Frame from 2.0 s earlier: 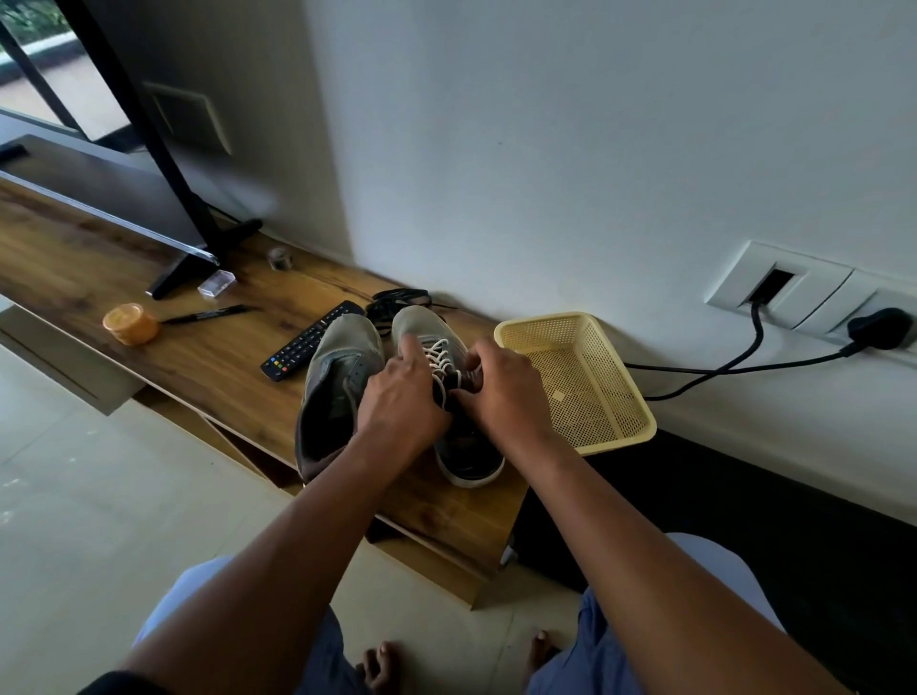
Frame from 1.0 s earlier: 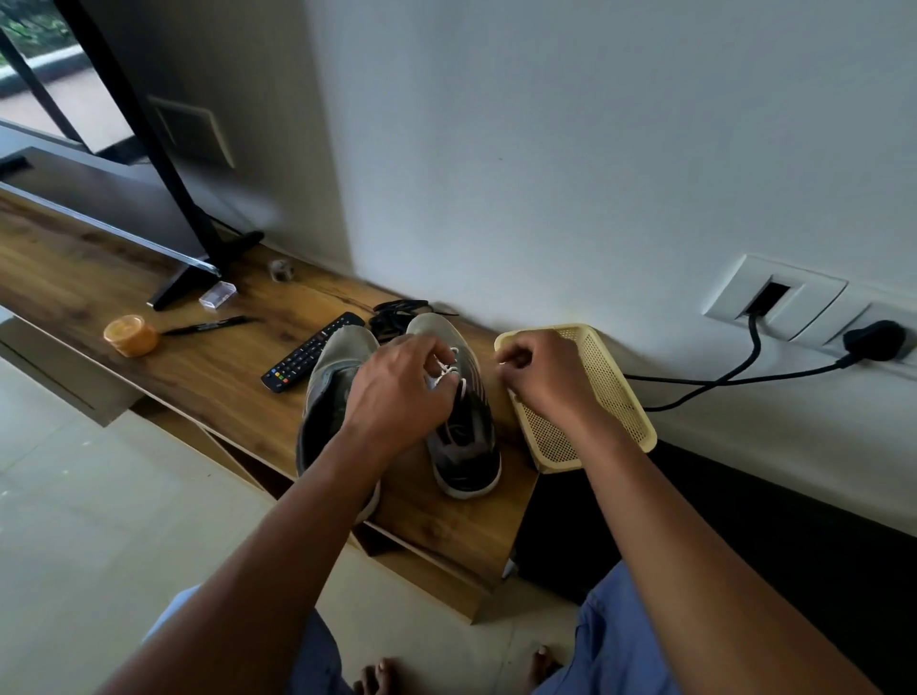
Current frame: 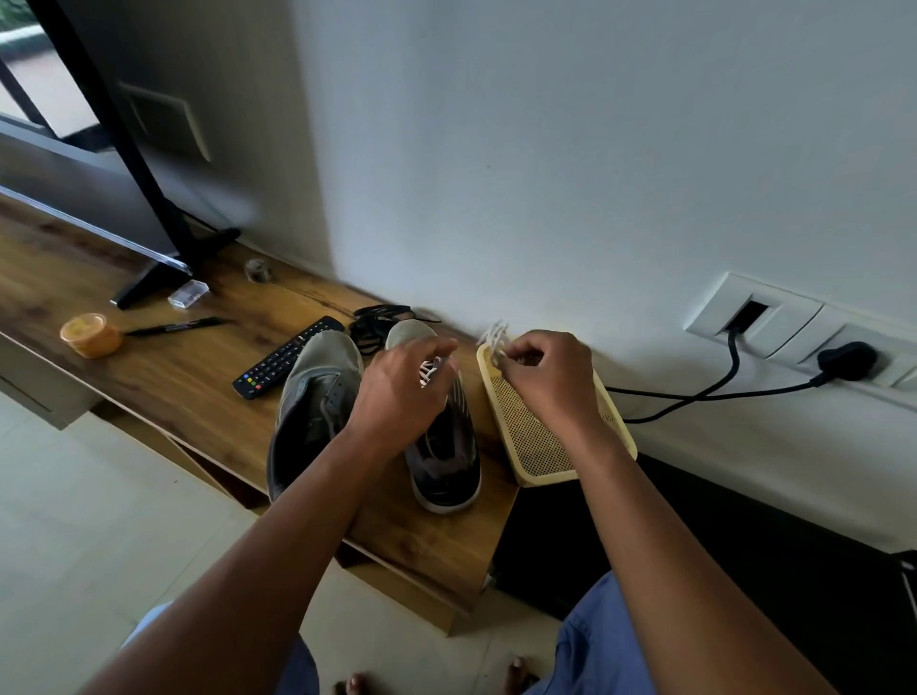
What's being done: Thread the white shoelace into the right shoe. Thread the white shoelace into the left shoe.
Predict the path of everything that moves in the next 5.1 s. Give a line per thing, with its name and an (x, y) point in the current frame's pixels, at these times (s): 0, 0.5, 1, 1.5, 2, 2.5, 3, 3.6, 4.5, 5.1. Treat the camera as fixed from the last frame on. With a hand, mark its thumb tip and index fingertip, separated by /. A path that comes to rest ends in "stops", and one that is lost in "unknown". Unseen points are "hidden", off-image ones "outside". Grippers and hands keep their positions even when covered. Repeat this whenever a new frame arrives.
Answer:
grey sneaker, initially unlaced: (314, 408) (314, 408) (314, 408) (314, 408) (312, 445) stops
white shoelace: (496, 341) (429, 342) (344, 359) (357, 390) (364, 401) (370, 413) (376, 455) (377, 473) stops
left hand: (451, 357)/(454, 338) (410, 357)/(417, 350) (298, 355)/(305, 360) (283, 364)/(288, 364) (300, 374)/(299, 348) (301, 389)/(301, 387) (288, 383)/(298, 386) (293, 384)/(310, 376) (308, 389)/(319, 379) (305, 385)/(316, 378)
right hand: (497, 360)/(502, 362) (421, 370)/(420, 367) (469, 368)/(458, 363) (523, 320)/(521, 315) (384, 336)/(379, 326) (355, 350)/(333, 352) (320, 385)/(311, 386) (322, 383)/(329, 395) (335, 377)/(337, 396) (327, 390)/(332, 399)

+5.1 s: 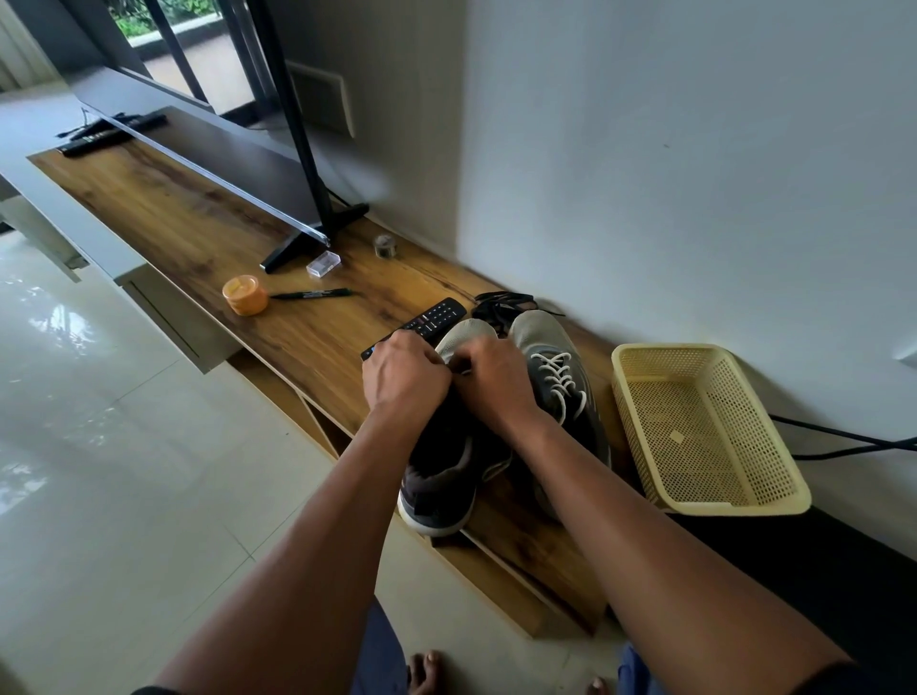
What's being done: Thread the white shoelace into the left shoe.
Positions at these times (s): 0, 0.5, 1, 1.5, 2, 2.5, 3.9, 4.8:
right hand: (454, 374)/(458, 384) (445, 369)/(451, 381) (447, 369)/(445, 370) (447, 375)/(462, 388) (448, 371)/(448, 369) (455, 370)/(457, 380) (461, 372)/(456, 369) (469, 357)/(475, 368)

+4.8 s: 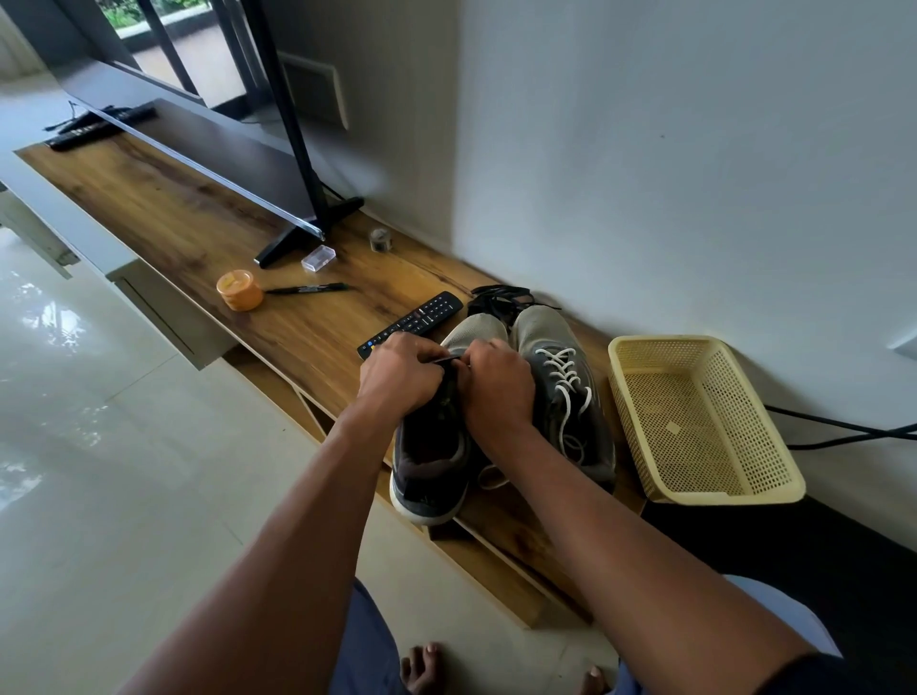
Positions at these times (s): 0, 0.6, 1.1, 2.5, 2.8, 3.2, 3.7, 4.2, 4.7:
right hand: (466, 350)/(472, 362) (461, 370)/(460, 381) (467, 359)/(468, 366) (467, 352)/(474, 358) (459, 349)/(471, 366) (459, 353)/(476, 365) (457, 354)/(478, 368) (450, 349)/(476, 372) (462, 350)/(478, 366)

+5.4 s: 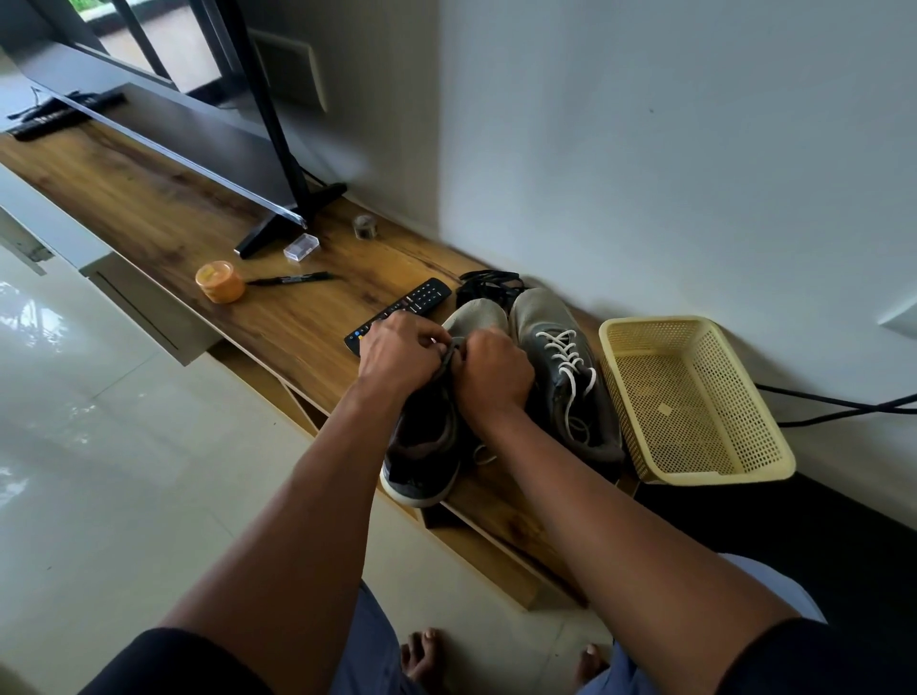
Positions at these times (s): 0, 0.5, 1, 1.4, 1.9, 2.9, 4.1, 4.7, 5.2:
white shoelace: (484, 454) (481, 449) (489, 450) (488, 450) (490, 447) (494, 451) (418, 348) (441, 349) (441, 341)
left hand: (436, 340)/(452, 334) (441, 345)/(453, 339) (442, 347)/(443, 339) (447, 370)/(449, 348) (436, 349)/(441, 337) (433, 342)/(442, 345) (387, 316)/(391, 311) (326, 258)/(333, 256) (388, 354)/(370, 357)
right hand: (461, 341)/(472, 354) (439, 348)/(443, 356) (449, 355)/(453, 360) (464, 347)/(465, 359) (448, 347)/(449, 359) (447, 343)/(445, 348) (457, 349)/(461, 337) (475, 309)/(491, 325) (461, 299)/(467, 309)

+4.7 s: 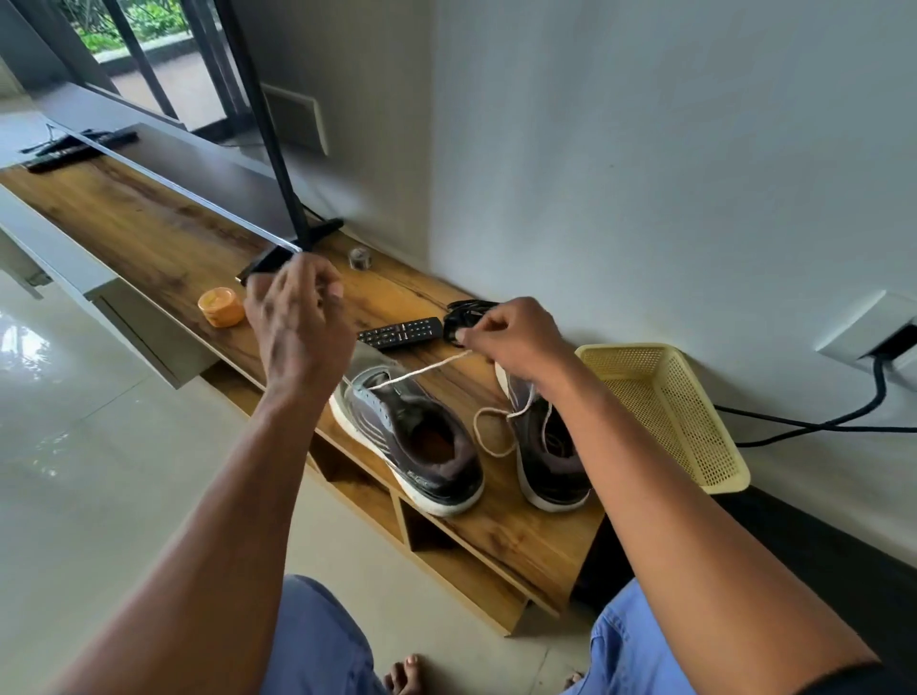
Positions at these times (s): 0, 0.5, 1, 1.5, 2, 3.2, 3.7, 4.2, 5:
grey sneaker, initially unlaced: (407, 428) (418, 426) (433, 437) (434, 438) (442, 437) (442, 437) (442, 437) (439, 438) (446, 440)
white shoelace: (427, 368) (428, 362) (418, 349) (376, 316) (435, 373) (434, 364) (448, 364) (362, 351) (357, 352)
left hand: (325, 285)/(331, 283) (378, 374)/(361, 377) (416, 342)/(422, 365) (310, 278)/(331, 283) (398, 365)/(387, 358) (435, 315)/(439, 283) (461, 357)/(458, 346) (436, 362)/(447, 362) (455, 379)/(456, 383)
right hand: (458, 332)/(473, 348) (445, 323)/(451, 332) (417, 392)/(433, 363) (427, 397)/(437, 361) (473, 314)/(470, 299) (475, 336)/(472, 332) (460, 356)/(463, 355) (440, 389)/(472, 379) (497, 391)/(493, 384)

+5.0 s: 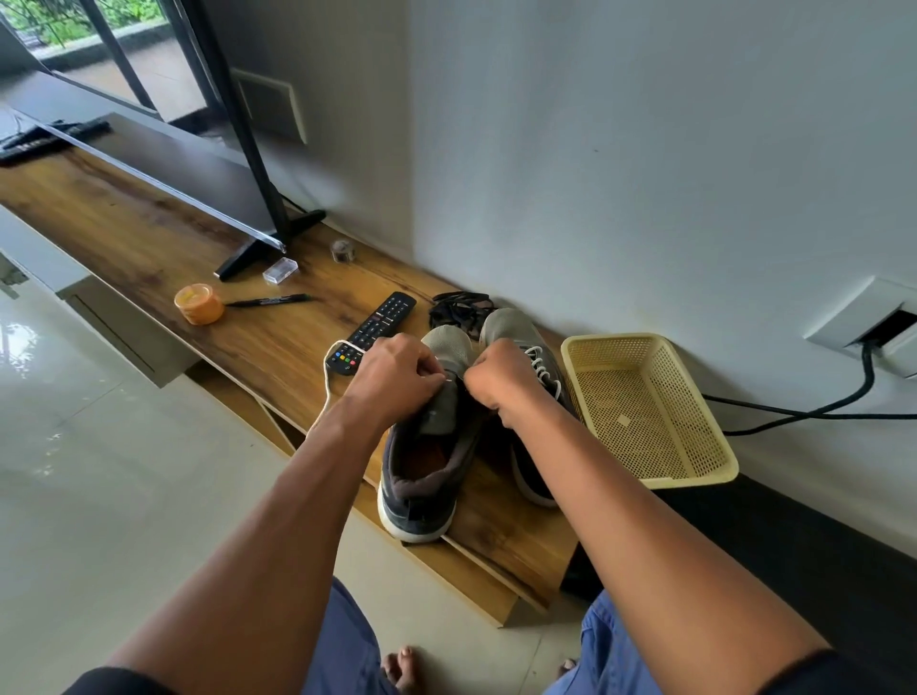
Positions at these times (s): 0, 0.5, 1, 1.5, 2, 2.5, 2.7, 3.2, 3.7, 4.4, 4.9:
grey sneaker, initially unlaced: (431, 437) (438, 442) (448, 441) stops
left hand: (439, 374)/(441, 378) (434, 376)/(445, 380) (435, 379)/(440, 388) (439, 372)/(443, 379) (444, 372)/(444, 377) (443, 377)/(441, 381) (441, 385)/(443, 387) (444, 378)/(447, 379) (444, 375)/(447, 382) (438, 372)/(443, 369) (453, 376)/(463, 363)
right hand: (484, 386)/(479, 378) (465, 382)/(465, 380) (470, 384)/(463, 378) (473, 382)/(457, 376) (473, 381)/(461, 382) (476, 381)/(485, 376) (476, 380)/(485, 379) (465, 378)/(463, 386) (473, 381)/(462, 381) (468, 371)/(459, 372) (465, 353)/(469, 371)

